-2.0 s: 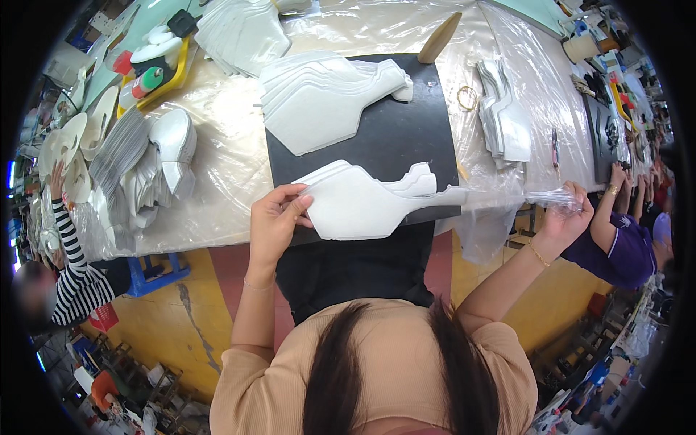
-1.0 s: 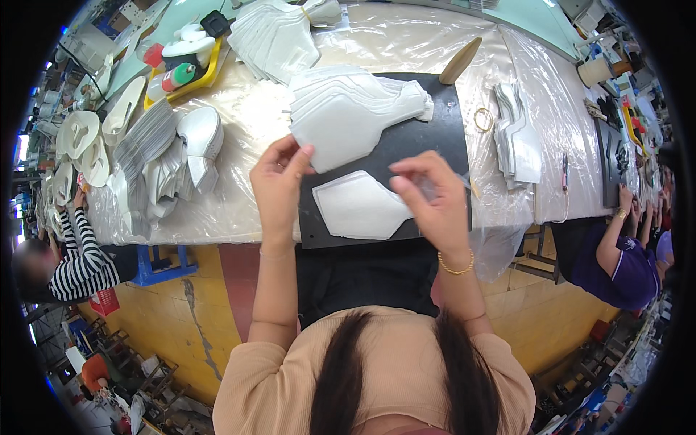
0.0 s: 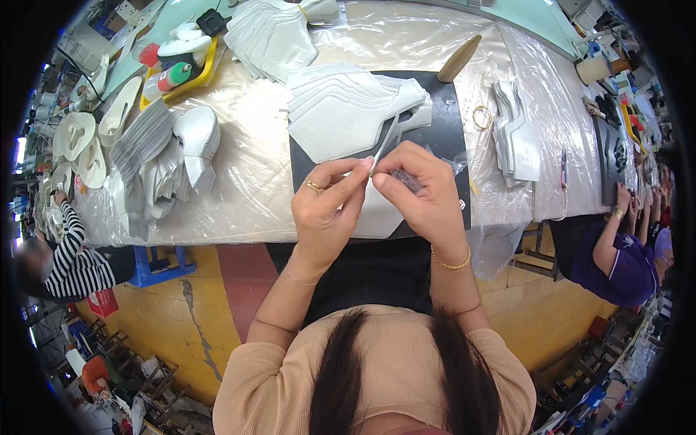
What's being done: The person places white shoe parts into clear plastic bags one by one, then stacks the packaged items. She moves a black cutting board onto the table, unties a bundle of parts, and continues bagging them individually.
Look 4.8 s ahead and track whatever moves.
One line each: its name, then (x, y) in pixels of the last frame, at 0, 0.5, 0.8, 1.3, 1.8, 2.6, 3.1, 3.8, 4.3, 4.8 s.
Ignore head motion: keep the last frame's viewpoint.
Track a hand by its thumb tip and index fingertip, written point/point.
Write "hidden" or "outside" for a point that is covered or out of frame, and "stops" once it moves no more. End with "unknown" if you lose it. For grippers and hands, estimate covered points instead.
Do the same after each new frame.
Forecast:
white shoe part: (386, 139) (394, 136) (400, 141) (399, 141) (378, 156) (373, 205) stops
crumpled clear plastic film: (408, 181) (409, 180) (412, 183) (415, 184) (421, 189) (573, 230) (456, 198) (451, 206) (458, 214) (463, 212)
left hand: (361, 180)/(370, 159) (371, 197)/(369, 158) (366, 188)/(375, 157) (366, 190)/(377, 162) (344, 180)/(345, 166) (320, 201)/(314, 191) (422, 252)/(433, 210) (417, 249)/(430, 210) stops
right hand: (378, 177)/(382, 176) (376, 176)/(377, 175) (379, 176)/(384, 171) (384, 173)/(384, 172) (416, 173)/(411, 176) (599, 215)/(596, 215) (438, 201)/(447, 182) (449, 194)/(454, 191) (465, 197)/(465, 196) (445, 207)/(452, 197)

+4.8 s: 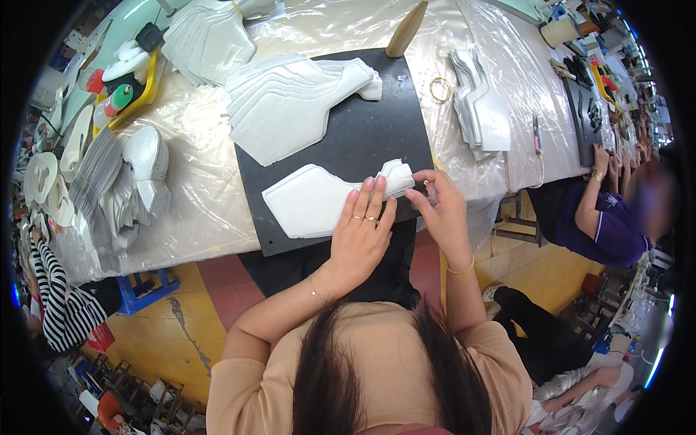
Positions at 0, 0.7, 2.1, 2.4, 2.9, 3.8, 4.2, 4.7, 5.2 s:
white shoe part: (323, 202) (324, 228) (324, 228) (324, 228) (324, 228) (324, 228) (324, 228) hidden hidden
white shoe part: (290, 124) (290, 124) (326, 131) (329, 135) (322, 168) (297, 189) (293, 191) (308, 206) (314, 209)
crumpled clear plastic film: (431, 194) (423, 203) (359, 186) (363, 190) (374, 200) (371, 190) (367, 187) (395, 176) (532, 190)
left hand: (386, 235)/(392, 197) (387, 234)/(393, 198) (310, 179)/(307, 149) (319, 185)/(324, 159) (302, 184)/(304, 166) (278, 206)/(275, 192) stops
right hand: (410, 191)/(416, 179) (403, 202)/(409, 198) (318, 176)/(321, 169) (330, 178)/(339, 175) (358, 191)/(358, 190) (331, 188)/(349, 187) (332, 181)/(345, 165) (362, 187)/(391, 187) (548, 166)/(553, 179)

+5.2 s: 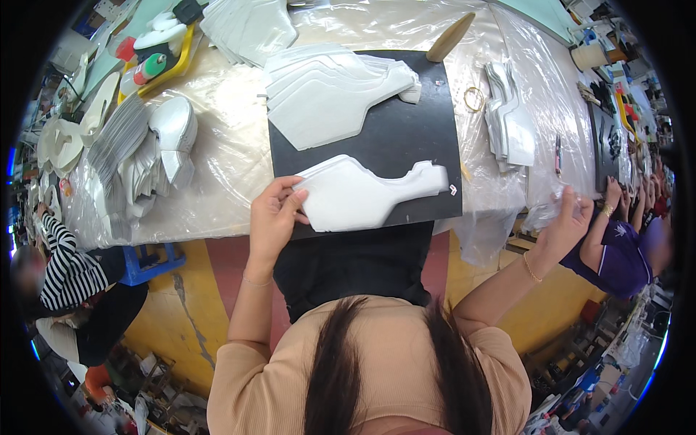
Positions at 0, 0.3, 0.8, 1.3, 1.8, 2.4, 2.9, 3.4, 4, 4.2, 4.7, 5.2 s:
white shoe part: (357, 196) (357, 214) (357, 214) (357, 214) (357, 214) (357, 214) (357, 214) (357, 214) (357, 214) (357, 214) (357, 214) hidden
white shoe part: (325, 112) (325, 112) (328, 119) (376, 122) (387, 131) (361, 157) (355, 156) (356, 153) (364, 151) (363, 153) (365, 175) (353, 195)
crumpled clear plastic film: (549, 207) (537, 191) (398, 182) (389, 180) (401, 181) (448, 190) (404, 177) (404, 175) (396, 177) (396, 182) (458, 189) (569, 214)
left hand: (305, 190)/(305, 180) (301, 160)/(268, 138) (290, 141)/(277, 128) (347, 167)/(354, 139) (357, 180)/(363, 150) (301, 160)/(304, 146) (316, 177)/(319, 163) (317, 180)/(319, 166) (328, 186)/(330, 169) (328, 182)/(330, 168) (293, 171)/(297, 158) (297, 184)/(300, 174)
right hand: (567, 186)/(571, 199) (550, 167)/(557, 174) (370, 177)/(370, 161) (357, 169)/(366, 163) (370, 176)/(376, 173) (462, 151)/(454, 150) (358, 172)/(386, 170) (357, 177)/(376, 172) (357, 179)/(370, 169) (359, 177)/(373, 171) (482, 168)/(490, 174) (591, 210)/(589, 204)

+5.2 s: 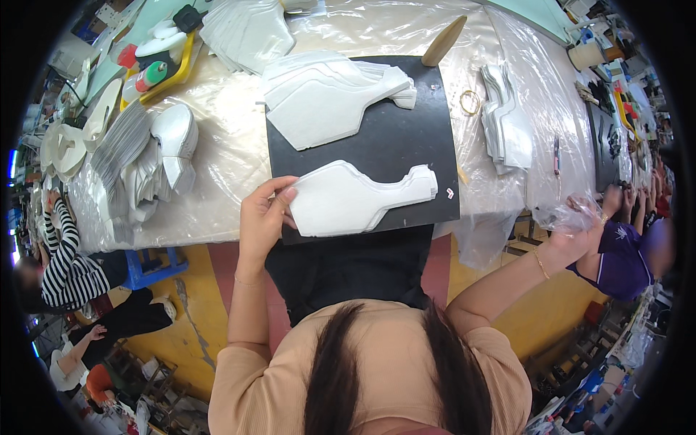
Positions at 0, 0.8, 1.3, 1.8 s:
white shoe part: (323, 113) (321, 118) (340, 131) (361, 134)
crumpled clear plastic film: (569, 215) (434, 176) (369, 173) (385, 179)
left hand: (295, 189)/(298, 179) (280, 127)/(265, 128) (324, 164)/(318, 135) (343, 175)/(346, 147)
right hand: (591, 211)/(589, 204) (408, 164)/(411, 155) (332, 167)/(335, 152) (353, 174)/(357, 166)

